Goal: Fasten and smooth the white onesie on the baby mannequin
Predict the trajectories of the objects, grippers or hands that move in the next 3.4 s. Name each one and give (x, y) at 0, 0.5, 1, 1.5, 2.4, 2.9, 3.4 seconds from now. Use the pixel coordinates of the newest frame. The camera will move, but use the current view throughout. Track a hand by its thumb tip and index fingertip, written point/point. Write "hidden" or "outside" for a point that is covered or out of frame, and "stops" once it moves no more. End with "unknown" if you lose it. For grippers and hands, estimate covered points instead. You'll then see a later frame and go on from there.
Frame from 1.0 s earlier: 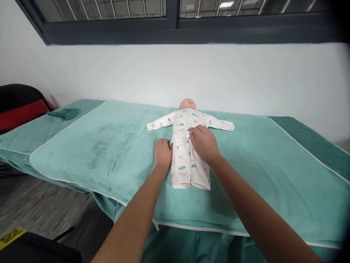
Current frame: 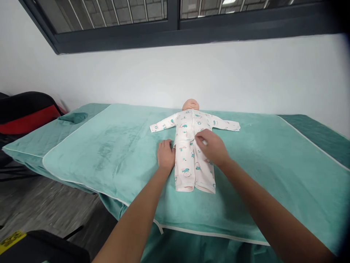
left hand: (171, 148)/(172, 143) (173, 134)/(175, 136) (177, 126)/(180, 127) (169, 122)/(167, 121) (157, 127)/(155, 118) (152, 124)/(151, 118) (159, 122)/(158, 117)
right hand: (199, 137)/(196, 139) (209, 130)/(209, 132) (208, 127)/(205, 132) (218, 126)/(216, 125) (233, 127)/(234, 118) (232, 127)/(234, 119) unknown

